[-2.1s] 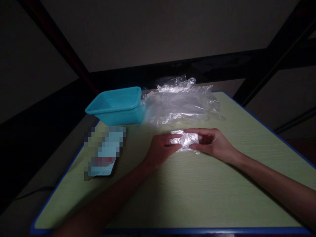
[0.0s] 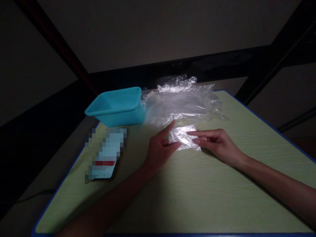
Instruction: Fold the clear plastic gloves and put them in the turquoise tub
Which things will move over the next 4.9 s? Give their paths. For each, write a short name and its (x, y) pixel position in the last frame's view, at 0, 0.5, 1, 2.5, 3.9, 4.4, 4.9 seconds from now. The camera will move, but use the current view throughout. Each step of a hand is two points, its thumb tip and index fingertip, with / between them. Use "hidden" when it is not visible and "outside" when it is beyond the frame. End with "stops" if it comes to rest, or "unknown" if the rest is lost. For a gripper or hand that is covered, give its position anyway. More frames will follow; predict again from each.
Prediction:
folded clear plastic glove: (184, 138) (185, 139) (188, 145) (186, 144) (189, 144) (189, 144) hidden
left hand: (183, 144)/(173, 121) (184, 145)/(174, 123) (185, 150)/(189, 137) (178, 137)/(174, 125) (162, 125)/(160, 122) (127, 116)/(121, 112) (124, 117)/(121, 111)
right hand: (191, 141)/(184, 136) (193, 140)/(186, 134) (193, 143)/(186, 135) (192, 141)/(184, 124) (193, 139)/(190, 138) (192, 140)/(191, 140) unknown

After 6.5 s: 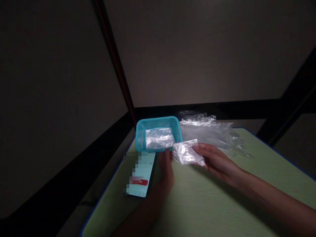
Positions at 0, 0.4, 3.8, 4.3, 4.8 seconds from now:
folded clear plastic glove: (188, 153) (168, 138) (162, 138) (161, 138) (152, 136)
right hand: (190, 148)/(189, 148) (173, 135)/(170, 133) (168, 124)/(168, 126) (172, 123)/(171, 125) (170, 119)/(168, 121)

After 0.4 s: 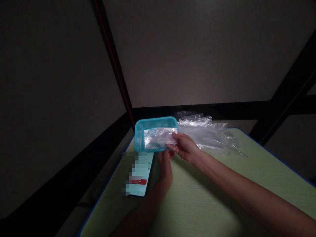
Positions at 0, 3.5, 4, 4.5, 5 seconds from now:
folded clear plastic glove: (166, 138) (160, 138) (160, 137) (150, 136) (150, 136)
turquoise plastic tub: (157, 134) (159, 134) (159, 134) (158, 134) (147, 134)
left hand: (170, 146)/(168, 144) (169, 146)/(170, 147) (171, 144)/(170, 142) (171, 143)/(169, 143) (153, 137)/(154, 137)
right hand: (171, 134)/(169, 132) (166, 124)/(166, 126) (170, 123)/(169, 125) (168, 119)/(167, 121) (207, 138)/(206, 130)

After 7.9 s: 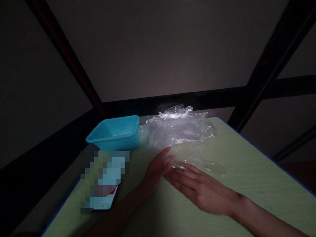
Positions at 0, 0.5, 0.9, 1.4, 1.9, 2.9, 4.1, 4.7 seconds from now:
clear plastic glove: (187, 165) (187, 174) (170, 167) (156, 147) (193, 190) (209, 198) (202, 205) (200, 205)
left hand: (173, 164)/(170, 149) (170, 162)/(168, 148) (163, 156)/(159, 142) (158, 166)/(156, 147) (189, 206)/(196, 208) outside (166, 166)/(171, 166) (162, 158)/(163, 155)
right hand: (180, 189)/(166, 180) (182, 187)/(173, 178) (184, 184)/(180, 180) (182, 183)/(174, 178) (181, 182)/(170, 171) (211, 143)/(203, 136) (184, 181)/(176, 161) (185, 180)/(176, 165)

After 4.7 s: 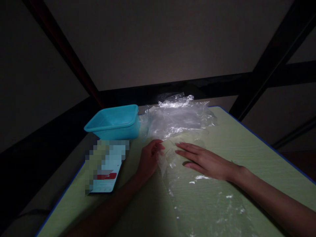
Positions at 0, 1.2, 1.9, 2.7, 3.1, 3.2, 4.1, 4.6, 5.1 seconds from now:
left hand: (162, 146)/(163, 143) (157, 138)/(161, 135) (173, 141)/(176, 136) (171, 148)/(170, 140) (168, 166)/(167, 149) (167, 168)/(167, 150) (153, 151)/(155, 143) (167, 171)/(174, 167) (210, 234)/(212, 223)
right hand: (184, 166)/(175, 153) (184, 168)/(173, 151) (184, 168)/(176, 155) (184, 168)/(175, 155) (181, 168)/(173, 152) (183, 167)/(175, 150) (191, 159)/(183, 144) (200, 147)/(189, 143) (198, 150)/(190, 146)

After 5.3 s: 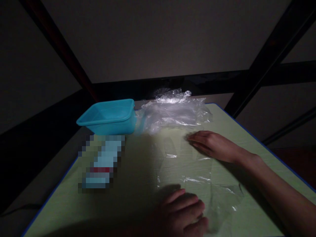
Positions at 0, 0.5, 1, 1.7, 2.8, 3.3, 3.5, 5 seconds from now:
clear plastic glove: (190, 179) (195, 177) (183, 169) (176, 159) (177, 163) (177, 163) (177, 163) (178, 155)
left hand: (204, 230)/(206, 223) (156, 161)/(180, 150) (149, 142)/(155, 138) (149, 150)/(149, 132) (169, 174)/(175, 158) stops
right hand: (193, 144)/(185, 141) (203, 133)/(179, 151) (199, 143)/(187, 130) (196, 137)/(195, 123) (196, 159)/(198, 160) (195, 163)/(192, 161) (197, 164)/(191, 162) (203, 160)/(208, 164)

